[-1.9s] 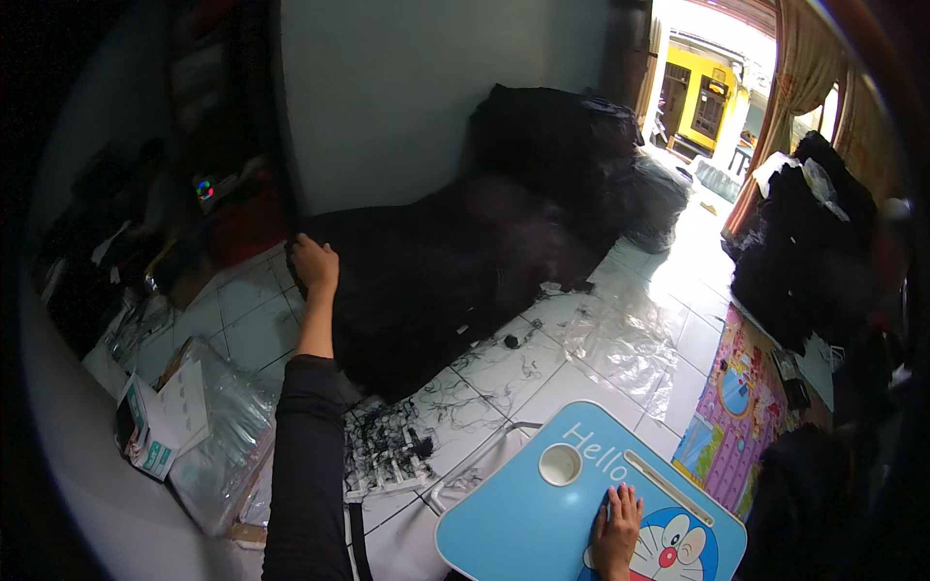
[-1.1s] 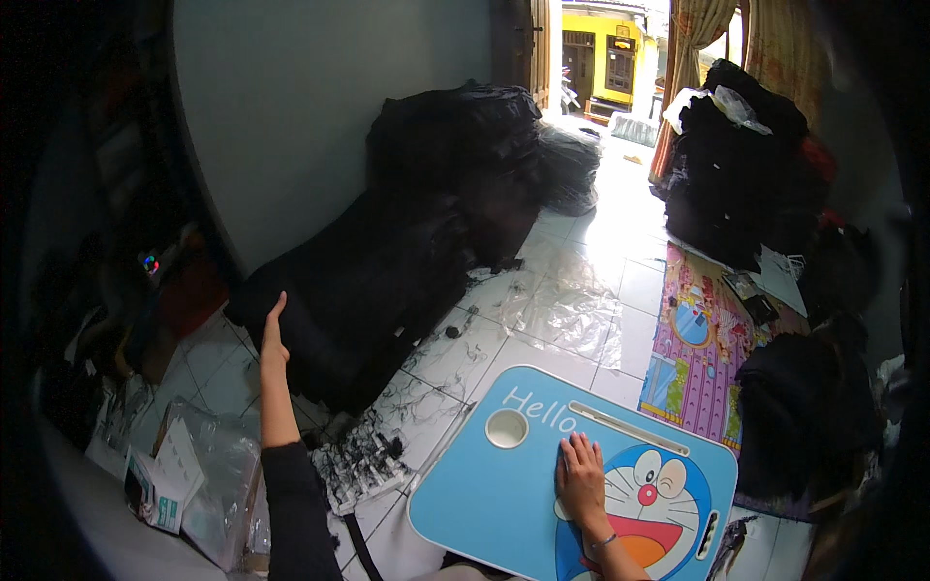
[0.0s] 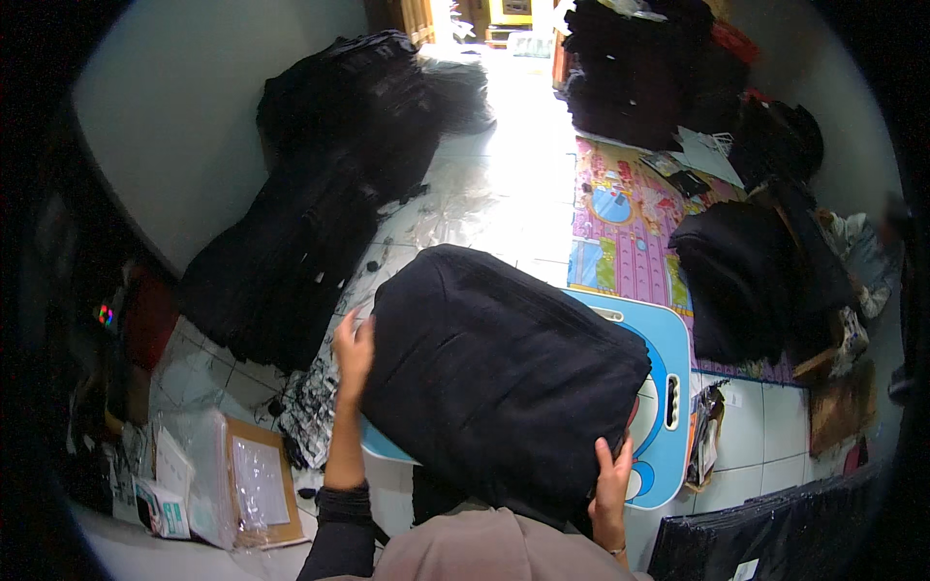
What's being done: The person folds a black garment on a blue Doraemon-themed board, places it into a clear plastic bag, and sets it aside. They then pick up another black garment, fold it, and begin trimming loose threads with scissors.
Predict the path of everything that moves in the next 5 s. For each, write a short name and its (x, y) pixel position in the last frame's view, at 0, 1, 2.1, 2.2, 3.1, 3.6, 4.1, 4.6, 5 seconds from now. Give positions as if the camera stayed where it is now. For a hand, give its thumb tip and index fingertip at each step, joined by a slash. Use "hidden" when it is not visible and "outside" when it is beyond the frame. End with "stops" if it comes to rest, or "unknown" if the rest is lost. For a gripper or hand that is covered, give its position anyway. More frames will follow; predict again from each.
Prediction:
stack of folded black garments: (501, 381) (534, 408) (552, 377) (543, 374) (566, 376) (554, 381) (552, 377) (535, 368) (535, 368)
small thread-snipping scissors: hidden hidden hidden hidden hidden hidden (727, 451) (583, 389) (513, 403)
left hand: (376, 328)/(373, 324) (332, 407)/(325, 399) (416, 448)/(417, 439) (390, 447)/(401, 451) (383, 430)/(390, 421) (408, 442)/(424, 449) (419, 445)/(422, 459) (421, 444)/(422, 447) (419, 449)/(419, 459)
right hand: (601, 439)/(617, 418) (690, 396)/(716, 386) (576, 340)/(564, 309) (575, 346)/(567, 315) (728, 468)/(724, 471) (647, 478)/(650, 485) (720, 467)/(722, 465) (583, 391)/(574, 380) (501, 398)/(513, 407)

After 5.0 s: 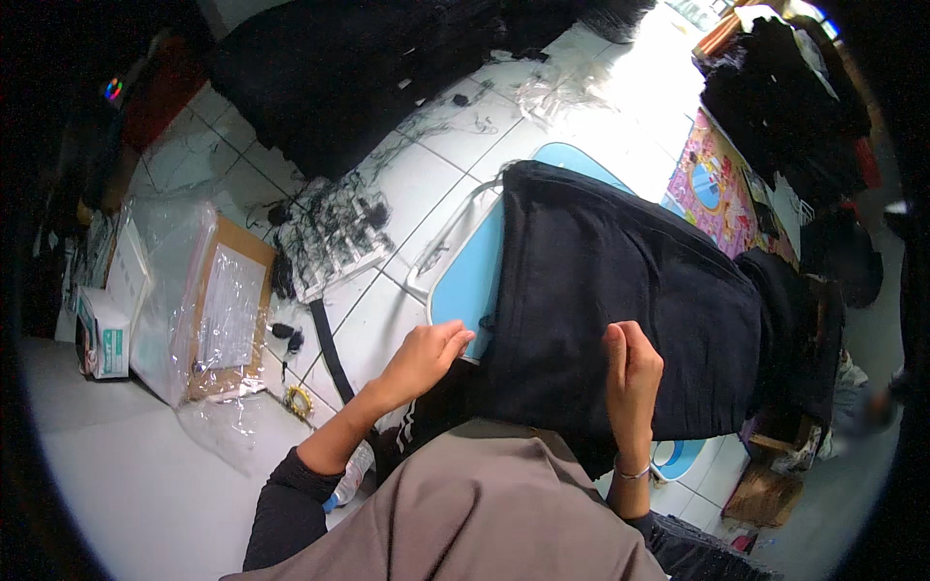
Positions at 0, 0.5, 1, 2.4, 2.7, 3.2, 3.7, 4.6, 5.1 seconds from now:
small thread-snipping scissors: (616, 337) (499, 361) (544, 317) (500, 341) (499, 365) (482, 364) (578, 196) (634, 259) (608, 255)
left hand: (469, 334)/(459, 345) (485, 340)/(489, 308) (475, 329)/(466, 331) (475, 363)/(477, 353) (469, 363)/(469, 357) (452, 345)/(453, 340) (482, 242)/(461, 187) (582, 234)/(589, 221) (585, 219)/(581, 220)
right hand: (611, 327)/(608, 338) (502, 370)/(504, 355) (530, 333)/(555, 327) (502, 344)/(527, 350) (494, 374)/(526, 379) (482, 372)/(510, 379) (580, 207)/(586, 198) (639, 255)/(629, 269) (606, 252)/(608, 275)

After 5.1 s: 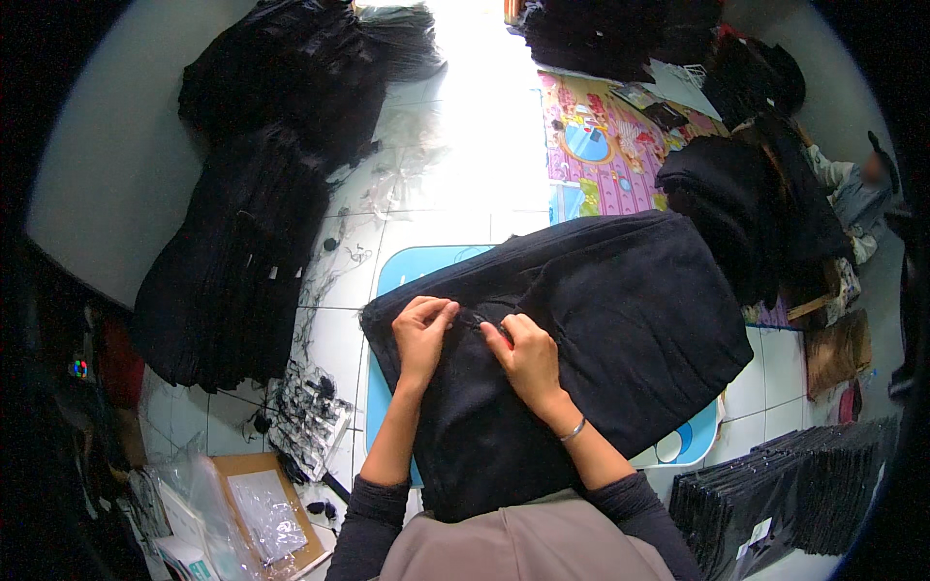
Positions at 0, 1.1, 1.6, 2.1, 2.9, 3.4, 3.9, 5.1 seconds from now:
small thread-snipping scissors: (491, 324) (493, 315) (487, 347) (496, 353) (485, 357) (466, 348) (470, 348) (425, 301)
left hand: (456, 303)/(455, 305) (465, 320)/(461, 308) (437, 321)/(439, 312) (462, 347)/(457, 339) (453, 346)/(454, 339) (439, 336)/(439, 333) (276, 355)/(242, 355) (415, 308)/(408, 306)
right hand: (484, 326)/(506, 337) (488, 307)/(509, 323) (498, 354)/(501, 342) (488, 352)/(511, 360) (477, 361)/(504, 365) (460, 354)/(487, 355) (474, 355)/(480, 340) (436, 303)/(440, 298)

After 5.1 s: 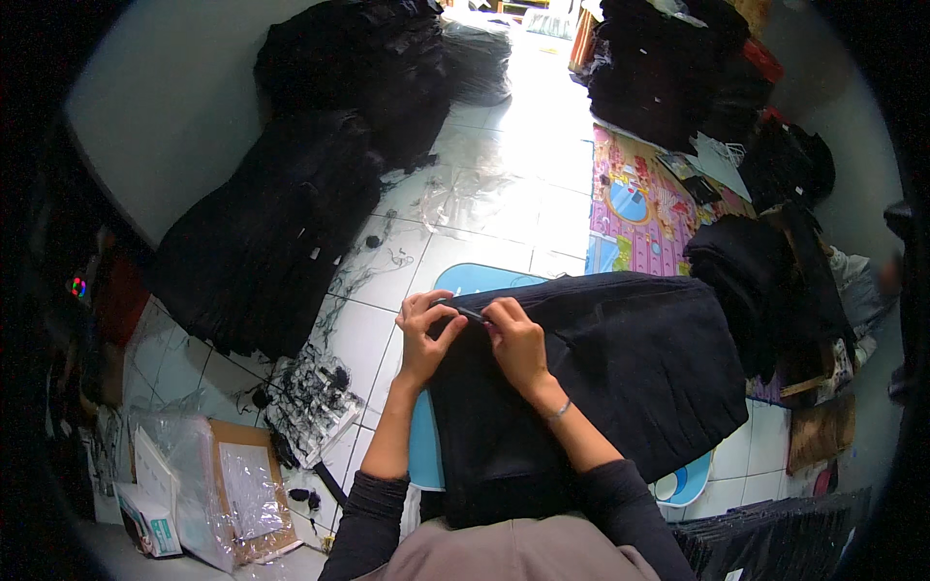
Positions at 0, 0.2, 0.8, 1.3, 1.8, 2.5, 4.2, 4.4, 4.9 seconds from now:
small thread-snipping scissors: (477, 315) (561, 335) (549, 341) (526, 346) (533, 343) (541, 339) (514, 365) (518, 366) (503, 360)
left hand: (464, 320)/(456, 316) (474, 317)/(466, 316) (509, 336)/(515, 331) (502, 333)/(504, 328) (491, 310)/(493, 310) (490, 310)/(493, 309) (440, 343)/(441, 338) (319, 331)/(304, 311) (477, 360)/(471, 355)
right hand: (487, 319)/(492, 315) (540, 333)/(551, 337) (545, 331)/(552, 354) (518, 351)/(539, 363) (522, 344)/(543, 358) (537, 347)/(553, 341) (506, 371)/(530, 380) (508, 373)/(534, 378) (495, 370)/(518, 372)

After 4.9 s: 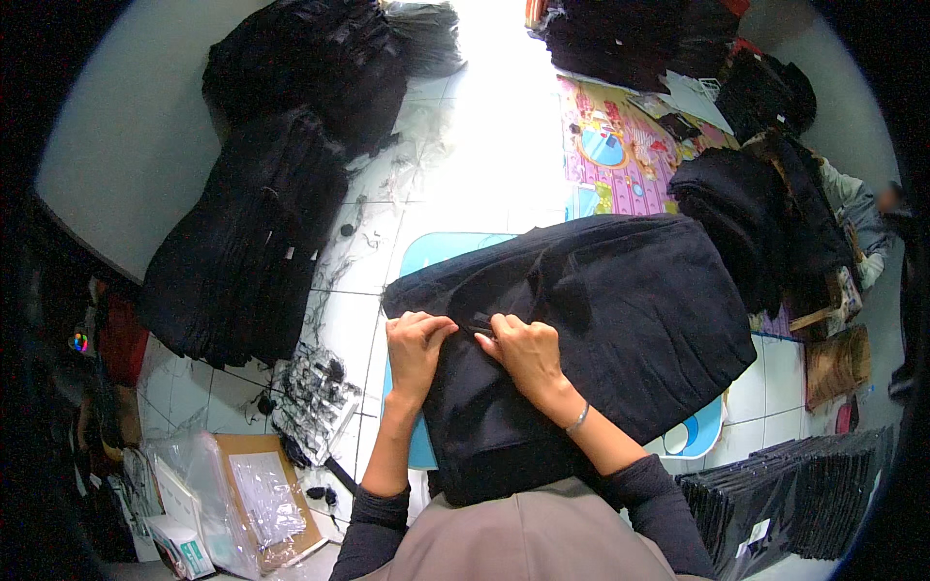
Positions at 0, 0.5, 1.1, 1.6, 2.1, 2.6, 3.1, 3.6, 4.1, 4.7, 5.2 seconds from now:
small thread-snipping scissors: (484, 325) (486, 330) (715, 344) (449, 278) (491, 289) (529, 309) (525, 316) (504, 307) (496, 308) (479, 301) (505, 325)
left hand: (457, 330)/(450, 326) (376, 303)/(349, 273) (319, 292)/(299, 281) (426, 295)/(426, 283) (353, 314)/(353, 308) (457, 299)/(457, 292) (472, 300)/(472, 293) (474, 299)/(476, 291) (463, 292)/(462, 288) (461, 289)/(461, 285) (452, 290)/(452, 289)
right hand: (477, 337)/(501, 336) (481, 342)/(501, 330) (700, 332)/(696, 329) (464, 280)/(459, 271) (490, 291)/(493, 271) (532, 311)/(527, 303) (509, 307)/(526, 314) (493, 306)/(517, 318) (490, 312)/(515, 320) (471, 305)/(494, 311) (517, 335)/(519, 323)

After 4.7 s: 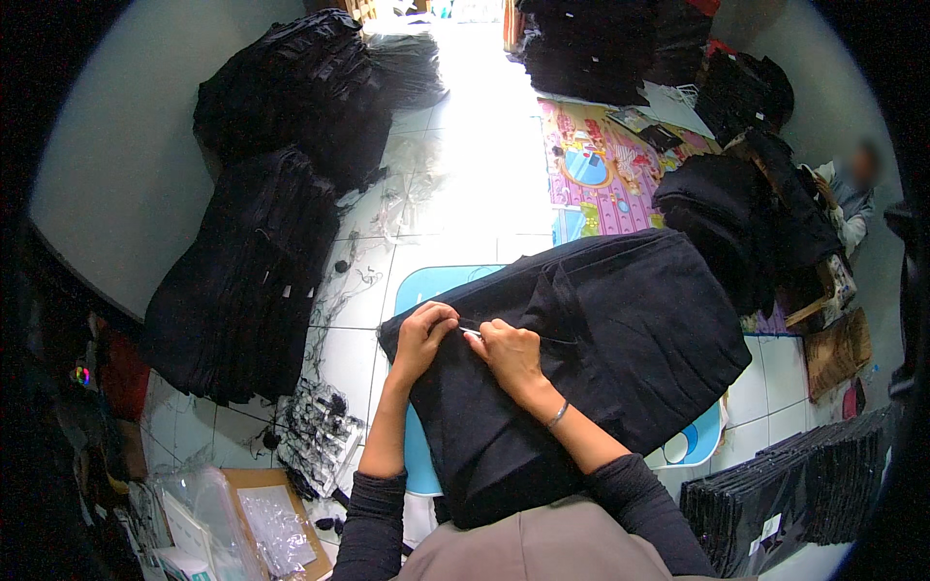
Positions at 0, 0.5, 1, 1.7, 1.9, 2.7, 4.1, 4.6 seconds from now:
small thread-snipping scissors: (472, 331) (498, 353) (519, 365) (499, 369) (496, 361) (491, 368) (511, 312) (491, 335)
left hand: (454, 321)/(454, 317) (445, 323)/(446, 321) (481, 368)/(479, 354) (434, 348)/(436, 347) (328, 339)/(324, 334) (450, 373)/(452, 372) (455, 331)/(455, 329) (446, 327)/(450, 327)
right hand: (465, 336)/(488, 340) (511, 361)/(512, 350) (508, 365)/(523, 363) (488, 373)/(515, 376) (490, 369)/(517, 373) (483, 372)/(511, 374) (501, 323)/(519, 317) (478, 341)/(505, 341)

